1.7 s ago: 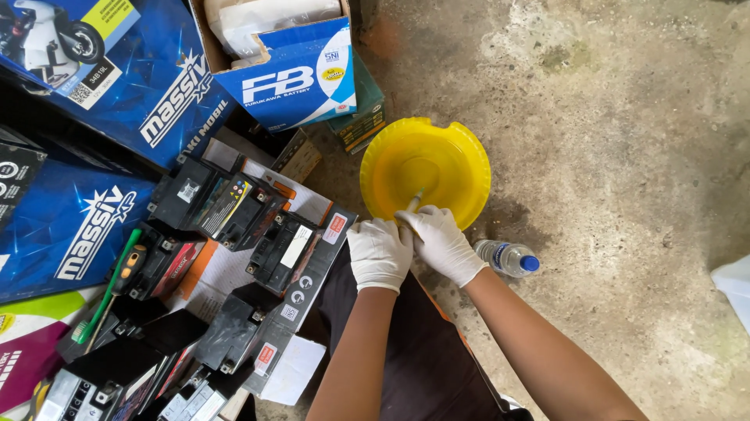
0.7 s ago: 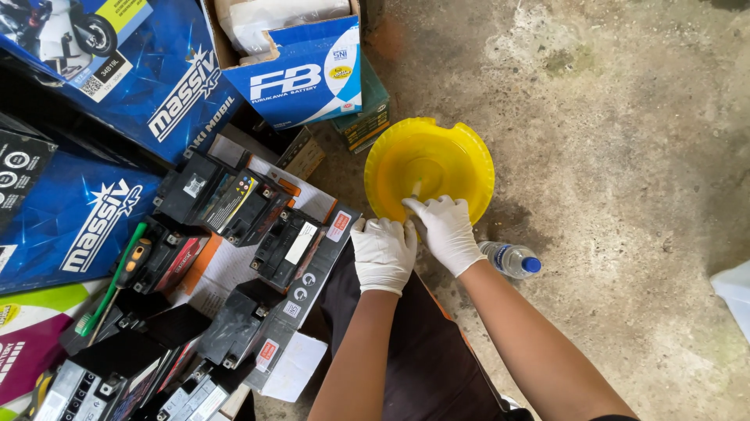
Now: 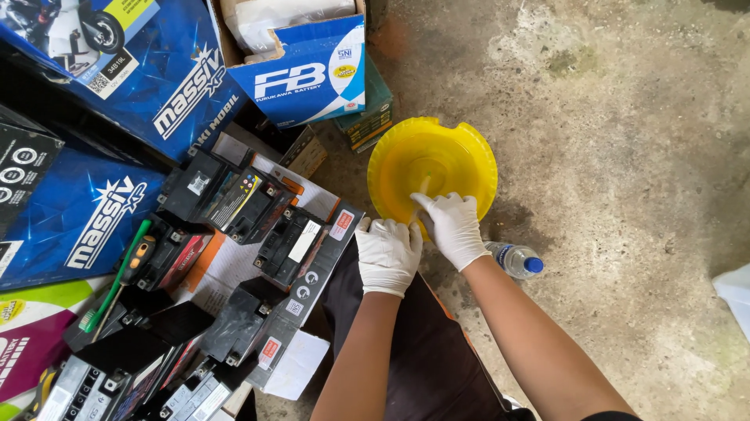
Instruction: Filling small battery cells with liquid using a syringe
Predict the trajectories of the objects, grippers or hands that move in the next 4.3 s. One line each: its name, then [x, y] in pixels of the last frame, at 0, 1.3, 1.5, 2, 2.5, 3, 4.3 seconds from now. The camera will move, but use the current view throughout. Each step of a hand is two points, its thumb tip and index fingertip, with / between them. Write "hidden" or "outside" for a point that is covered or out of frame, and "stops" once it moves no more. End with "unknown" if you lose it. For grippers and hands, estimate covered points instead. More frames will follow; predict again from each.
right hand: [421, 213]/[415, 196] [420, 216]/[431, 192] [419, 217]/[437, 202] [419, 217]/[437, 211] stops

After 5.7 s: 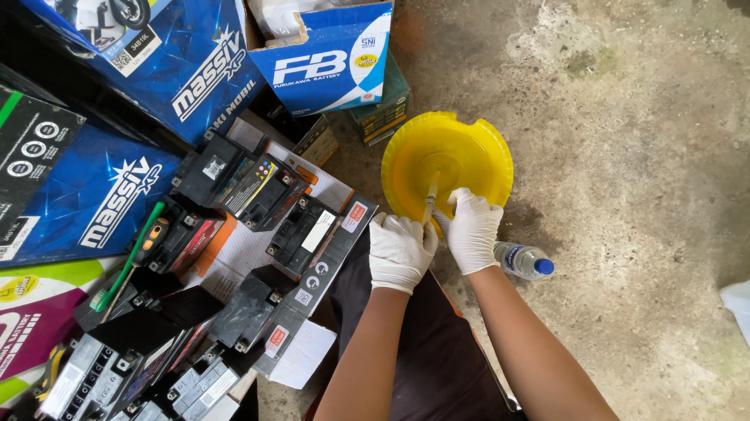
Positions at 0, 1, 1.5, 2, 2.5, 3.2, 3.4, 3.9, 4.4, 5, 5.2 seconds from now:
clear plastic syringe with needle: [430, 202] [435, 200] [433, 215] [288, 367] outside outside outside outside outside outside outside
left hand: [431, 224]/[418, 236] [432, 229]/[416, 240] [445, 287]/[406, 234] outside/[236, 402] outside outside outside outside outside outside outside
right hand: [429, 213]/[451, 202] [434, 209]/[428, 191] [432, 226]/[419, 206] [323, 354]/[304, 337] outside [172, 323]/[137, 300] [191, 295]/[176, 260] [189, 284]/[189, 260] [184, 289]/[182, 267] stops

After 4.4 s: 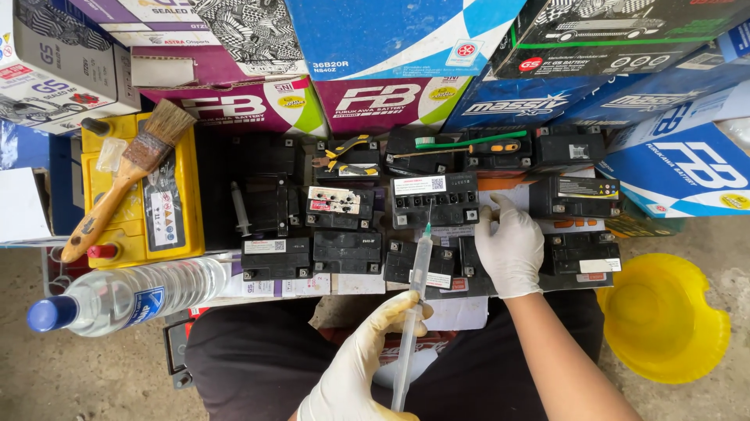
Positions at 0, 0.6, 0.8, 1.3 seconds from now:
left hand: outside/[414, 297] outside/[415, 298] [410, 417]/[417, 297] [415, 411]/[416, 291]

